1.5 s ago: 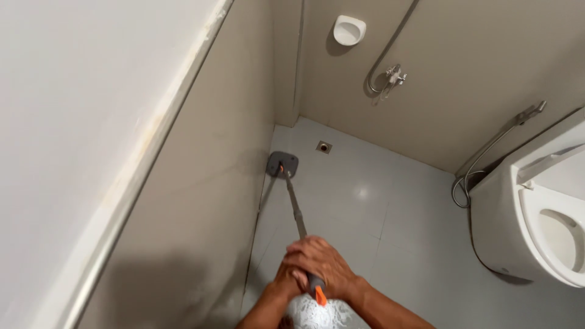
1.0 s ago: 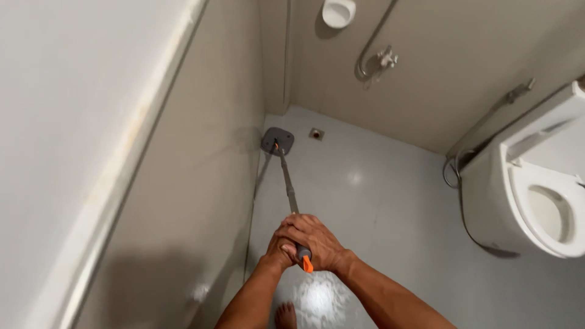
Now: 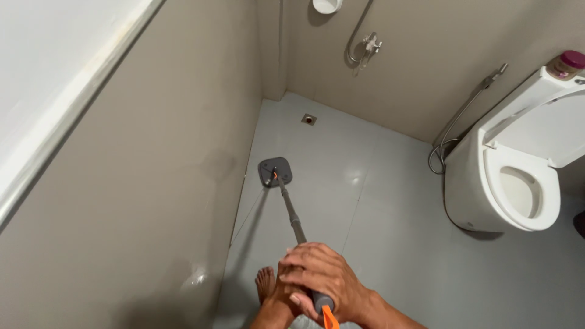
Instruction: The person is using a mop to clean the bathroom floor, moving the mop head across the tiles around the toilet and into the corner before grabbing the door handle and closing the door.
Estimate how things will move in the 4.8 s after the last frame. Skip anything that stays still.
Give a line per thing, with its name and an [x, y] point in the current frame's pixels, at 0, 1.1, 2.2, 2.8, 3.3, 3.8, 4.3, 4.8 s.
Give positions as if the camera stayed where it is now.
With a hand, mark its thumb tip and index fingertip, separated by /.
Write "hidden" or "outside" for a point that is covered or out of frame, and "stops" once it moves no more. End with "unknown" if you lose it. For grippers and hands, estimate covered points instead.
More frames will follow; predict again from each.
grey flat mop with orange loop: [293, 218] [297, 188] [305, 152] [320, 176] [355, 244] [332, 188] [333, 154] [353, 232]
left hand: [313, 298]/[307, 274] [326, 243]/[322, 234] [327, 201]/[325, 189] [344, 224]/[340, 218] [388, 307]/[380, 287] [358, 244]/[354, 227] [346, 205]/[343, 197] [381, 294]/[376, 280]
right hand: [294, 295]/[287, 278] [302, 252]/[295, 235] [303, 194]/[297, 186] [321, 228]/[316, 213] [363, 319]/[358, 301] [335, 237]/[329, 227] [327, 196]/[324, 189] [360, 305]/[355, 285]

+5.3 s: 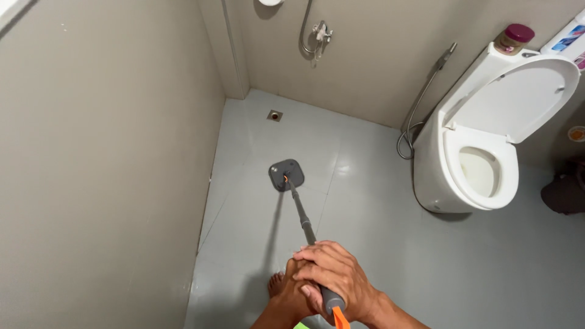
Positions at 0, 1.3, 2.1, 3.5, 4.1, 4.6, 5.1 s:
grey flat mop with orange loop: [304, 221] [339, 242] [310, 176] [345, 236] [331, 133] [332, 135] [360, 220]
left hand: [334, 278]/[329, 262] [373, 301]/[367, 282] [330, 226]/[330, 212] [368, 307]/[365, 293] [346, 185]/[347, 176] [348, 188]/[344, 181] [390, 288]/[387, 269]
right hand: [307, 285]/[301, 274] [352, 319]/[346, 297] [308, 216]/[304, 208] [352, 312]/[348, 299] [331, 176]/[325, 169] [332, 180]/[326, 172] [371, 295]/[368, 274]

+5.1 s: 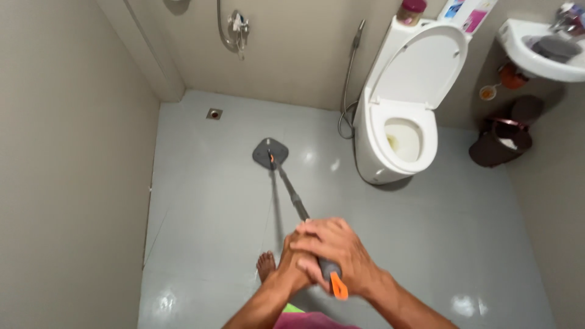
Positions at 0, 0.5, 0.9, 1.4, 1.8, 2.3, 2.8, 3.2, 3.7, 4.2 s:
grey flat mop with orange loop: [295, 198] [302, 200] [288, 130] [286, 119] [311, 176] [347, 232] [324, 158] [319, 131] [346, 173] [391, 249]
left hand: [334, 257]/[330, 240] [336, 263]/[336, 246] [309, 180]/[310, 170] [306, 164]/[307, 158] [340, 233]/[337, 219] [377, 299]/[373, 283] [346, 217]/[344, 207] [337, 180]/[336, 171] [371, 227]/[366, 214] [419, 310]/[410, 297]
right hand: [303, 264]/[297, 246] [307, 256]/[300, 247] [288, 173]/[282, 164] [287, 156]/[282, 148] [316, 233]/[310, 219] [356, 308]/[350, 288] [330, 209]/[325, 200] [319, 173]/[315, 165] [354, 223]/[348, 210] [414, 320]/[408, 303]

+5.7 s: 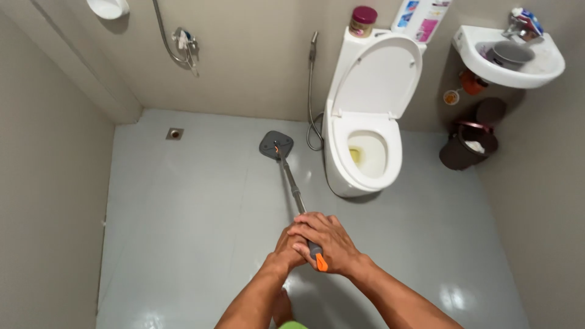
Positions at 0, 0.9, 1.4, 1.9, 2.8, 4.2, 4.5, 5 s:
grey flat mop with orange loop: [294, 189] [344, 273] [303, 169] [316, 189] [357, 296] outside [364, 283] [335, 217]
left hand: [323, 243]/[320, 230] outside/[369, 326] [325, 228]/[324, 214] [340, 246]/[337, 231] outside outside outside/[393, 323] [356, 260]/[354, 240]
right hand: [298, 249]/[292, 234] outside [305, 222]/[299, 210] [321, 245]/[315, 231] outside outside outside [340, 269]/[334, 256]

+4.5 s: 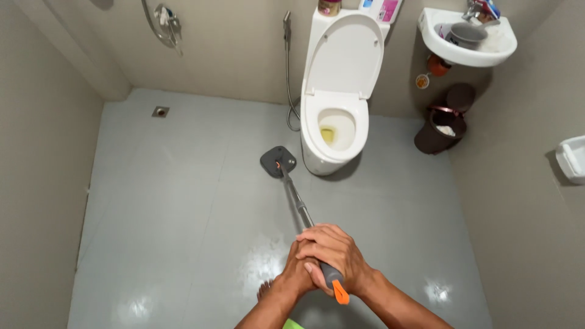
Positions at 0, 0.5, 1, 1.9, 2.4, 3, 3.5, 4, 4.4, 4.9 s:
grey flat mop with orange loop: [301, 206] [284, 157] [307, 245] [288, 183] [286, 167] [343, 258] [315, 238] [294, 201] [326, 266] [312, 270]
left hand: [334, 266]/[332, 249] [307, 202]/[307, 186] [342, 296]/[338, 273] [318, 240]/[316, 220] [315, 217]/[311, 203] [383, 303]/[376, 284] [360, 287]/[354, 269] [329, 245]/[319, 229] [373, 306]/[365, 286] [355, 309]/[347, 291]
right hand: [311, 269]/[305, 258] [282, 197]/[277, 186] [317, 319]/[309, 304] [294, 238]/[285, 219] [290, 216]/[284, 201] outside/[370, 323] [343, 304]/[337, 300] [309, 255]/[300, 242] outside/[351, 328] outside

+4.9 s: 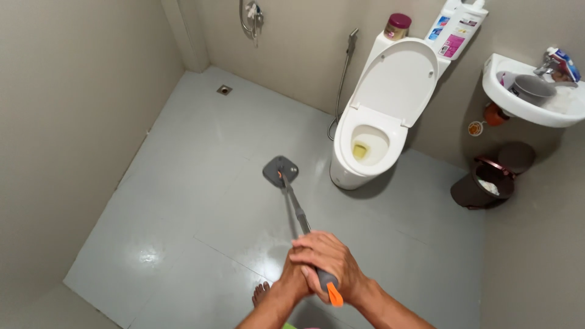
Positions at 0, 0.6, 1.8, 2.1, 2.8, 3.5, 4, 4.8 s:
grey flat mop with orange loop: [300, 213] [285, 154] [276, 168] [275, 171] [273, 209] [267, 154] [257, 204] [241, 162]
left hand: [328, 265]/[326, 249] [305, 199]/[301, 189] [297, 215]/[294, 201] [297, 218]/[294, 206] [307, 256]/[302, 240] [293, 206]/[289, 190] [294, 247]/[288, 225] [267, 209]/[264, 198]
right hand: [305, 266]/[295, 254] [281, 193]/[277, 184] [272, 211]/[266, 200] [268, 213]/[263, 203] [273, 261]/[267, 250] [266, 200]/[261, 189] [256, 256]/[249, 235] [241, 207]/[235, 193]

